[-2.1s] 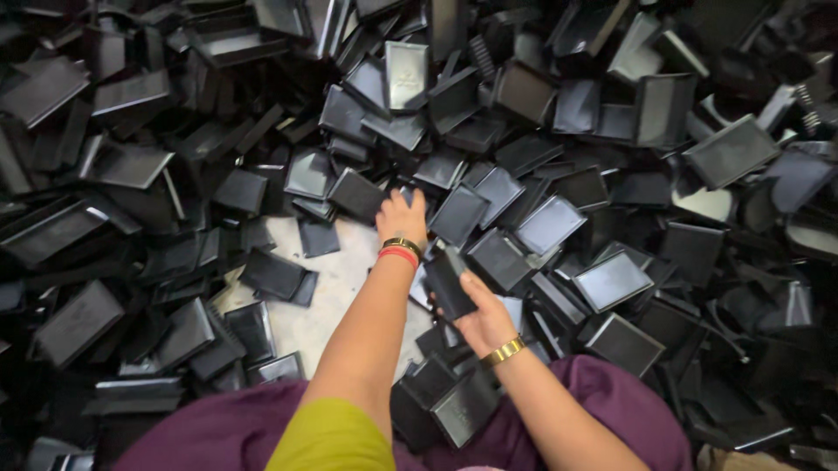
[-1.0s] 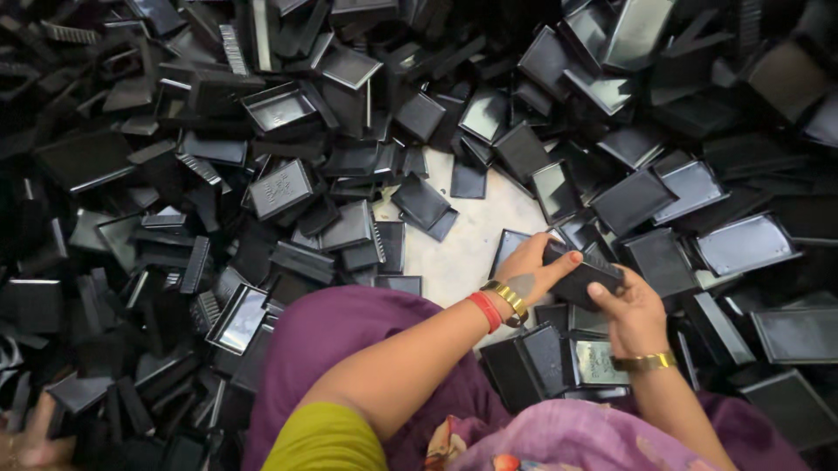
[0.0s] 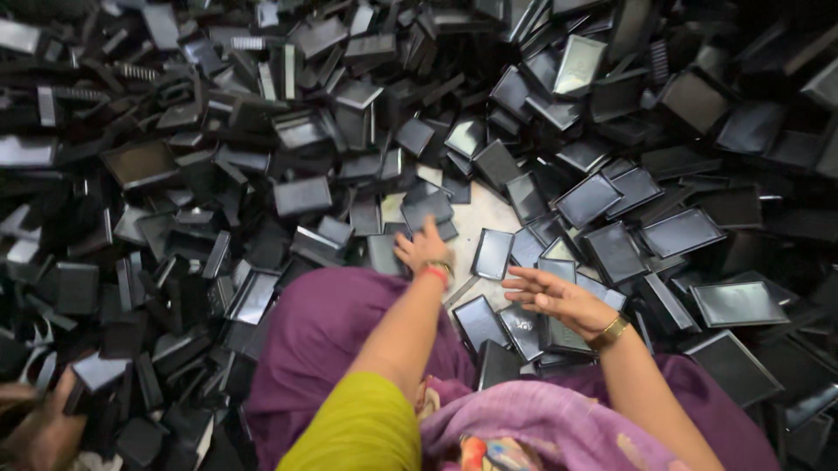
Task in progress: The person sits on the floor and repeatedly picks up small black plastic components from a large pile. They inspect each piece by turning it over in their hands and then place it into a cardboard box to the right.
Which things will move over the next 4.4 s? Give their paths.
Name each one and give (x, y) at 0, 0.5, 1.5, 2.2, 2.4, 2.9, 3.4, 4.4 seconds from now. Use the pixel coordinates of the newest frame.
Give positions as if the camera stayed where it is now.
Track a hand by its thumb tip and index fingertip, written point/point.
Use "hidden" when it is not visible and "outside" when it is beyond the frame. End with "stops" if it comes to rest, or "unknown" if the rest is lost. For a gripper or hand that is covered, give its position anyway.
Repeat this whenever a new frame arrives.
stack of small black plastic trays: hidden (511, 262) (580, 277) (555, 271) (558, 275) (514, 273) (539, 276) (533, 281)
left hand: (449, 246)/(427, 210) (489, 274)/(480, 244) (500, 252)/(504, 242) (497, 200)/(506, 177) (507, 184)/(511, 172) (527, 290)/(508, 237) (537, 292)/(526, 244) (527, 267)/(514, 253)
right hand: (539, 299)/(512, 271) (541, 290)/(517, 266) (585, 279)/(584, 257) (573, 273)/(560, 260) (575, 274)/(559, 259) (533, 288)/(523, 263) (560, 286)/(548, 266) (543, 291)/(547, 275)

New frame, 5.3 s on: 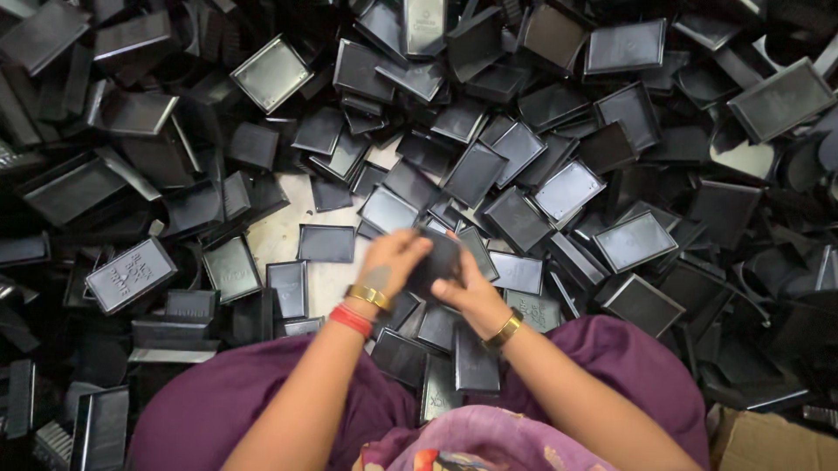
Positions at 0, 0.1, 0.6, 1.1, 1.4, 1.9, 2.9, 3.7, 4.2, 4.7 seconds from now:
stack of small black plastic trays: (435, 262) (447, 272) (463, 249) (455, 242) (447, 247) (463, 263) (455, 257) (449, 247) (455, 260) (453, 252)
small black plastic tray: hidden (388, 223) (388, 223) (387, 239) (422, 231) hidden hidden hidden hidden hidden
left hand: (417, 241)/(410, 231) (423, 242)/(420, 233) (370, 245)/(364, 212) (396, 251)/(376, 221) (430, 257)/(406, 199) (465, 282)/(452, 260) (390, 225)/(390, 208) (446, 262)/(425, 222) (448, 275)/(442, 222) (456, 275)/(448, 220)
right hand: (436, 290)/(440, 245) (449, 279)/(443, 251) (482, 270)/(455, 232) (483, 243)/(452, 238) (469, 260)/(459, 237) (503, 242)/(493, 241) (465, 248)/(452, 245) (474, 246)/(455, 237) (468, 266)/(461, 241) (469, 265)/(464, 235)

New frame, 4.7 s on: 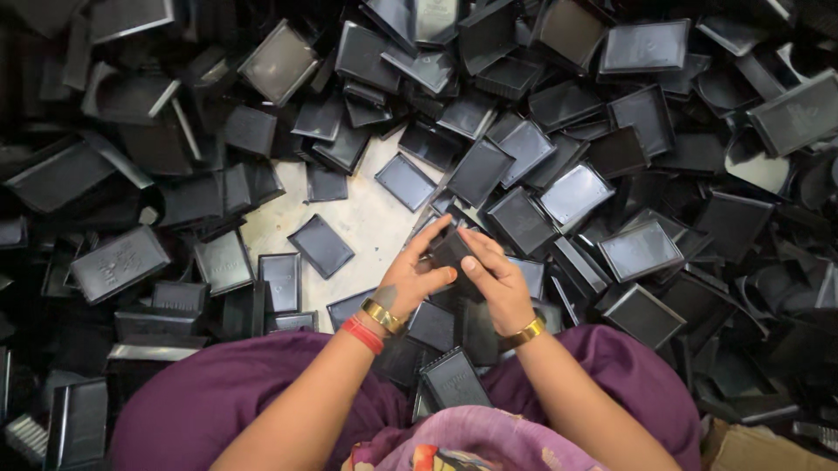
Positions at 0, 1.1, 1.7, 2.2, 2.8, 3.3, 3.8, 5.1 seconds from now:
stack of small black plastic trays: (452, 250) (436, 255) (286, 182) hidden hidden hidden hidden hidden
black plastic tray bundle: hidden hidden hidden hidden hidden (437, 251) (478, 257) hidden
ribbed stack of black trays: hidden hidden hidden hidden hidden hidden (327, 208) (457, 244)
left hand: (455, 274)/(449, 217) (382, 205)/(391, 219) (278, 174)/(269, 184) (321, 179)/(304, 175) (311, 229)/(293, 211) (344, 234)/(321, 207) (324, 230)/(297, 210) (458, 249)/(423, 211)
right hand: (469, 265)/(464, 233) (445, 275)/(450, 240) (431, 283)/(418, 267) (430, 262)/(432, 230) (429, 282)/(418, 243) (453, 258)/(453, 238) (451, 290)/(477, 234) (450, 277)/(468, 230)

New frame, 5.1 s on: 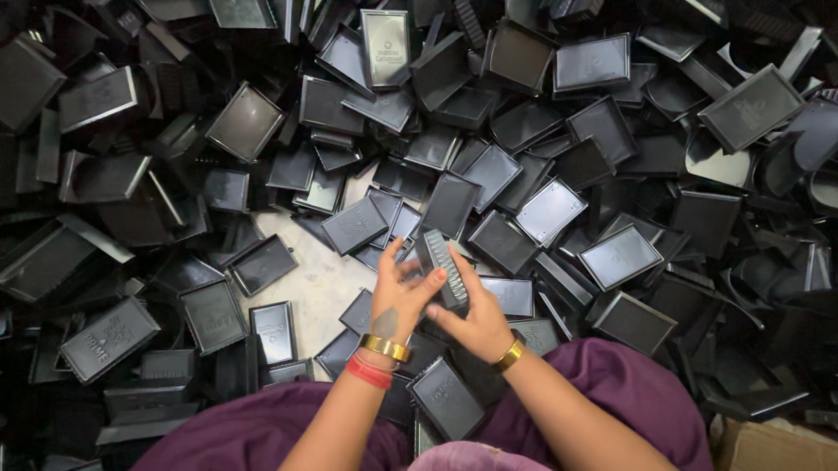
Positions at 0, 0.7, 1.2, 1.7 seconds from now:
ribbed stack of black trays: (443, 271) (362, 225) hidden hidden
ribbed stack of black trays: hidden hidden (443, 297) (449, 275)
left hand: (443, 276)/(406, 241) (363, 258)/(336, 223) (418, 267)/(429, 247) (384, 264)/(374, 258)
right hand: (439, 305)/(451, 255) (409, 354)/(407, 349) (444, 292)/(434, 268) (444, 280)/(447, 258)

